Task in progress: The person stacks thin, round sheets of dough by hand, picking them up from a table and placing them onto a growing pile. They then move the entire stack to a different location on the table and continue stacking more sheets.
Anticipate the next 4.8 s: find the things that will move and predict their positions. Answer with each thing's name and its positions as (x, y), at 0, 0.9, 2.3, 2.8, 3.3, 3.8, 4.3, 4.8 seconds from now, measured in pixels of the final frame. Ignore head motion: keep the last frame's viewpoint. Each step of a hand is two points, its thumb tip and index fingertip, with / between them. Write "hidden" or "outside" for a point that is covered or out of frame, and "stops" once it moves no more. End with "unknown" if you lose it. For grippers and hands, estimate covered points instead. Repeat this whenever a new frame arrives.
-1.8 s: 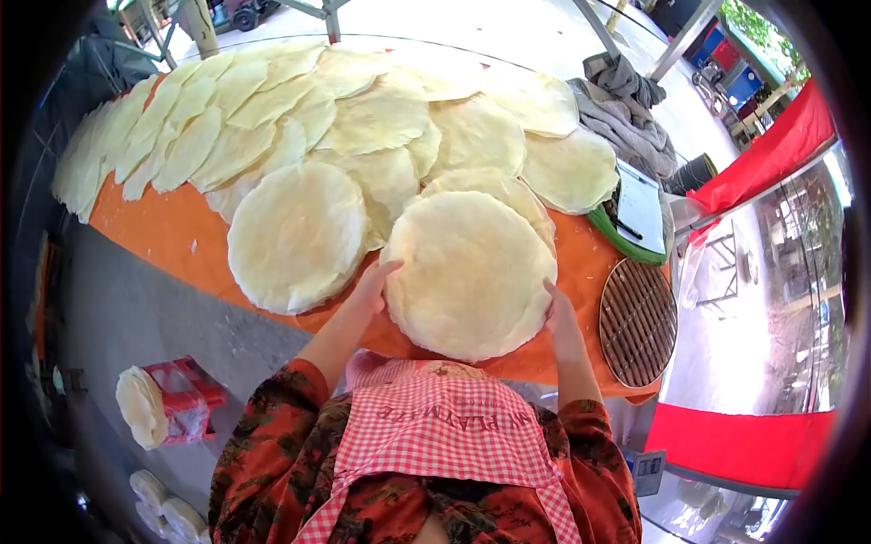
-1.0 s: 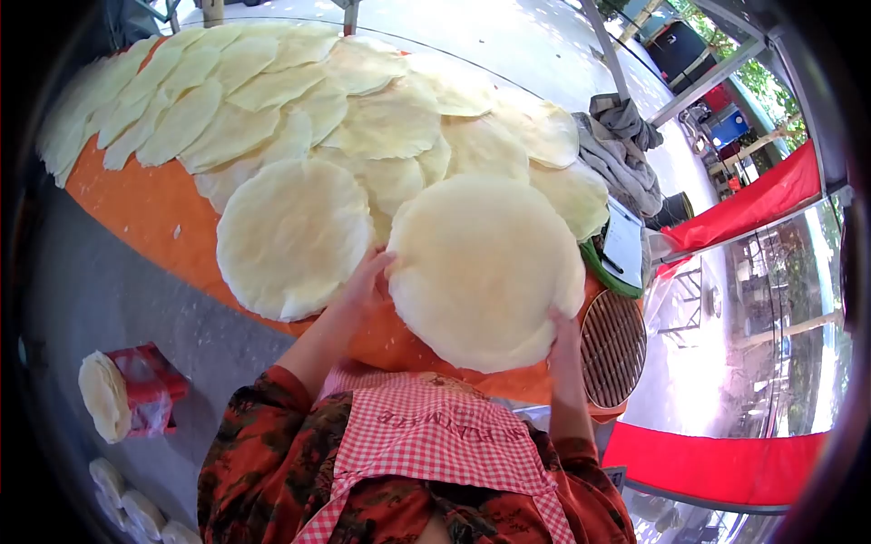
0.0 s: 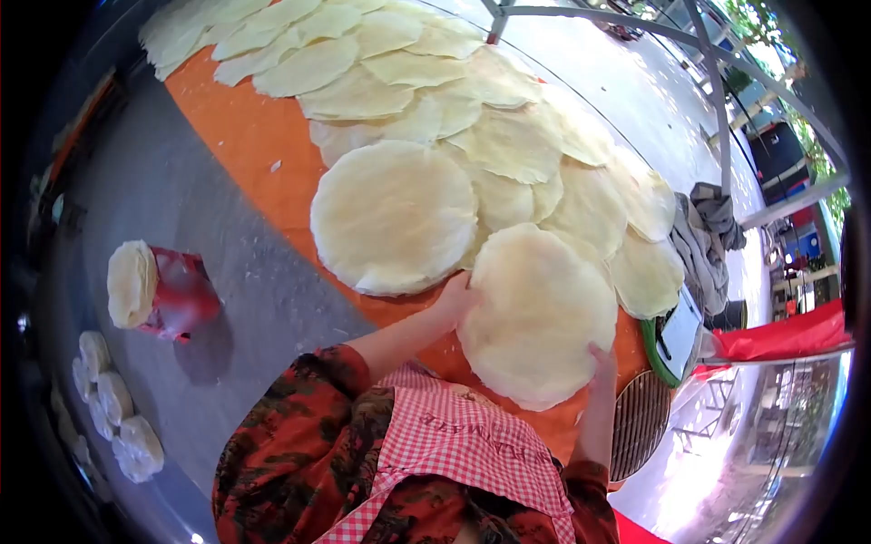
thin bunch of round dough sheets: (536, 317) (392, 214) hidden hidden hidden hidden hidden hidden
small stack of round dough sheets: (633, 293) (633, 293) (601, 348) (607, 363) (576, 341) (572, 330) (584, 350) (614, 350)
left hand: (484, 293)/(487, 273) (320, 223)/(314, 211) (506, 339)/(506, 338) (509, 342)/(512, 329) (508, 347)/(505, 331) (521, 330)/(515, 325) (531, 331)/(520, 323) (546, 342)/(541, 349)
right hand: (591, 344)/(593, 329) (457, 221)/(463, 207) (516, 359)/(524, 342) (518, 358)/(530, 336) (613, 290)/(610, 291) (603, 316)/(599, 318) (600, 324)/(594, 321) (630, 319)/(626, 315)

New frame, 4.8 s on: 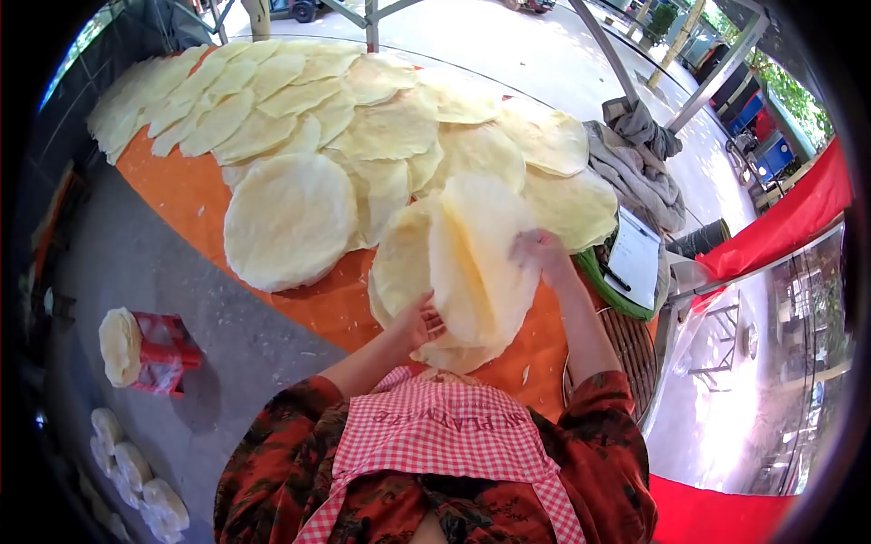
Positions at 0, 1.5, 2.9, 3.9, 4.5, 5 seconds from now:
small stack of round dough sheets: (465, 268) (415, 265) (425, 270) (428, 268) (424, 271) (433, 259)
left hand: (433, 293)/(439, 304) (405, 314)/(410, 303) (390, 290)/(399, 287) (395, 301)/(378, 282) (410, 302)/(391, 269) (388, 302)/(380, 287)
right hand: (517, 243)/(512, 240) (388, 288)/(402, 286) (405, 306)/(408, 291) (434, 301)/(435, 302) (423, 303)/(423, 301) (457, 276)/(453, 273)

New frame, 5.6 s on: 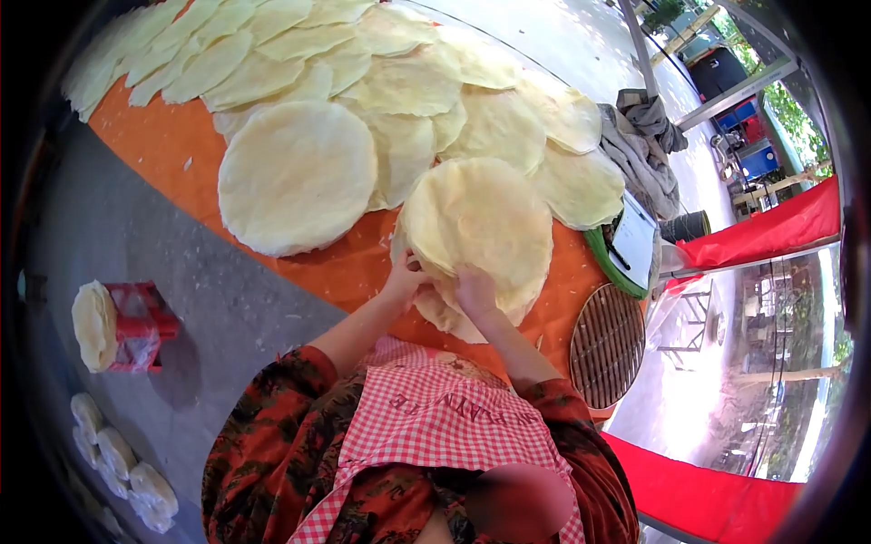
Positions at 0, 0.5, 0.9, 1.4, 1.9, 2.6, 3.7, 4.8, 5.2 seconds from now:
small stack of round dough sheets: (476, 238) (474, 239) (473, 239) (467, 241) (469, 237) (464, 256) (470, 257) (469, 254) (504, 213)
left hand: (436, 274)/(422, 248) (434, 265)/(417, 246) (433, 268)/(425, 252) (429, 270)/(424, 251) (428, 275)/(428, 264) (398, 285)/(393, 280) (426, 301)/(416, 279) (412, 277)/(410, 273) (404, 257)/(404, 252)
right hand: (454, 277)/(458, 274) (446, 278)/(453, 259) (608, 144)/(609, 146) (664, 94)/(660, 93) (472, 280)/(464, 272) (537, 219)/(531, 213) (478, 276)/(480, 277) (430, 298)/(434, 288) (555, 215)/(551, 186)

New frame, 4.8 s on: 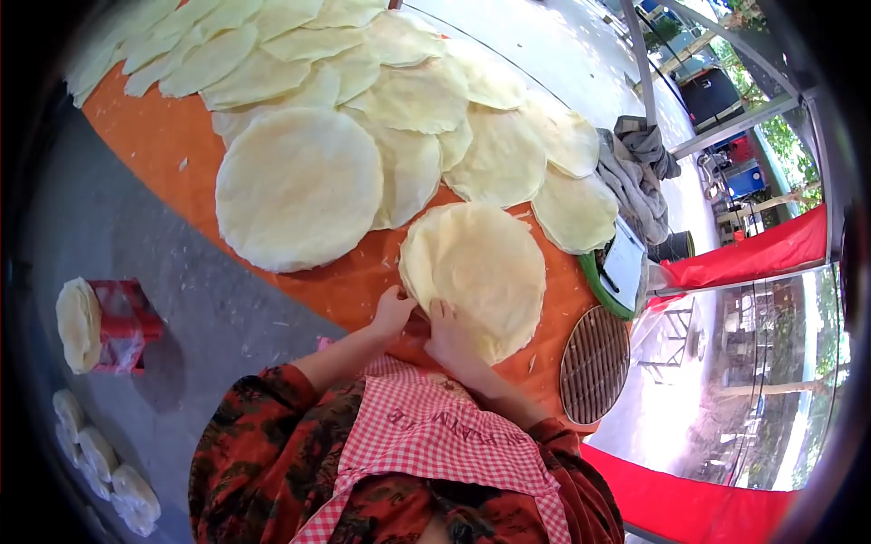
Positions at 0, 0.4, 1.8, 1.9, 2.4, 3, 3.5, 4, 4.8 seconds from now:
small stack of round dough sheets: (474, 279) (522, 250) (471, 243) (431, 196) hidden hidden hidden hidden hidden
left hand: (416, 299)/(413, 295) (413, 282)/(410, 275) (399, 231)/(395, 202) (340, 194)/(336, 170) (234, 233)/(223, 220) (241, 236)/(233, 227) (237, 151)/(235, 141) (262, 189)/(268, 154) (240, 164)/(242, 168)
right hand: (435, 322)/(438, 312) (571, 256)/(567, 227) (538, 284)/(552, 257) (521, 241)/(537, 214) (360, 184)/(370, 168) (367, 190)/(378, 183) (372, 209)/(368, 207) (421, 170)/(425, 176) (344, 205)/(339, 210)

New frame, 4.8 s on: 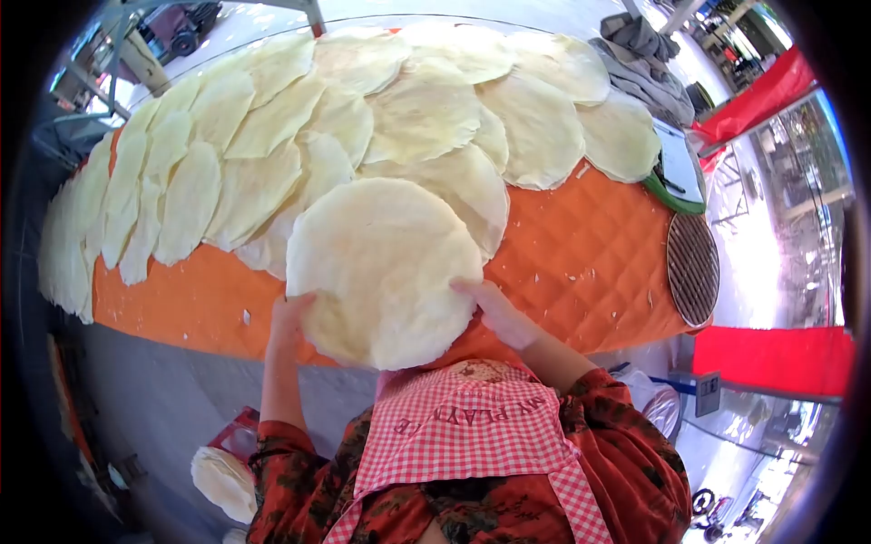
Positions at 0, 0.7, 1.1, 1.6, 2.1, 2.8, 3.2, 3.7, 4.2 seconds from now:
thick stack of round dough sheets: (384, 272) (464, 282) (598, 284) (601, 291) (585, 282) (593, 287) (604, 288) (606, 283) (576, 300)
left hand: (313, 294)/(313, 291) (372, 317)/(371, 308) (543, 302)/(533, 285) (563, 285)/(578, 261) (549, 276)/(558, 249) (549, 256)/(536, 242) (546, 251)/(538, 246) (569, 254)/(562, 244) (496, 231)/(498, 234)
right hand: (457, 281)/(447, 282) (525, 290)/(519, 257) (647, 299)/(643, 282) (665, 332)/(667, 326) (452, 493)/(448, 492) (631, 325)/(629, 330) (648, 321)/(637, 315) (636, 323)/(630, 312) (622, 361)/(630, 341)

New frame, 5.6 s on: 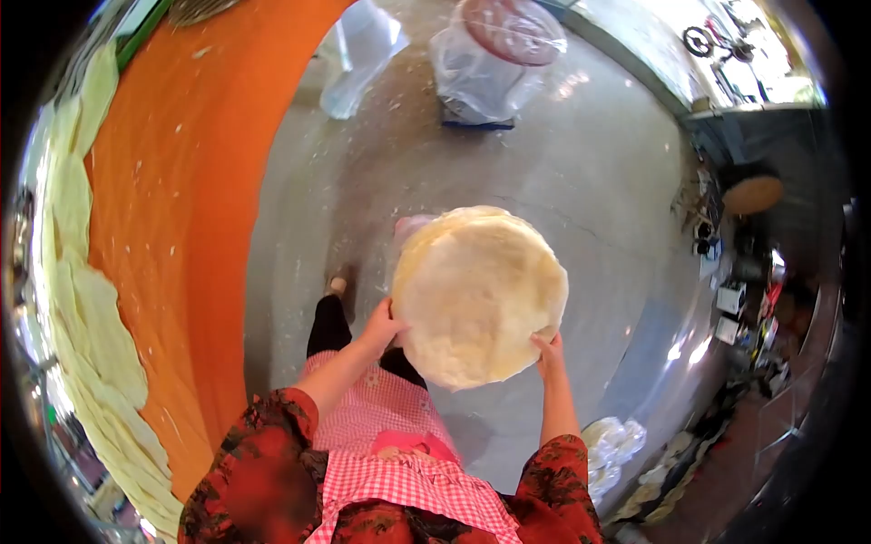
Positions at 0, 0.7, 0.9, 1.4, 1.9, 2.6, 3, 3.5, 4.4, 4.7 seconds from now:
thick stack of round dough sheets: (479, 298) (461, 280) (422, 294) (422, 294) hidden hidden hidden hidden hidden hidden
pale round dough sheet: hidden hidden hidden (111, 452) (117, 454) (81, 395) (82, 360) (79, 287) (92, 269) (93, 273)
round dough sheet: hidden hidden hidden (80, 297) (80, 297) (80, 297) (80, 297) (84, 302) (83, 204) (84, 204)
left hand: (411, 322)/(406, 298) (417, 288)/(399, 260) (384, 301)/(365, 267) (167, 411)/(165, 408) (144, 439)/(131, 439) (94, 368)/(88, 370) (92, 393)/(87, 397) (76, 323)/(68, 319) (85, 349)/(82, 349) (97, 343)/(94, 344)
right hand: (533, 336)/(542, 320) (524, 371)/(507, 380) (552, 360)/(553, 359) (169, 285)/(168, 275) (99, 286)/(95, 268) (74, 335)/(75, 328) (86, 301)/(90, 291) (61, 210)/(61, 193) (64, 175)/(67, 165) (59, 189)/(61, 180)

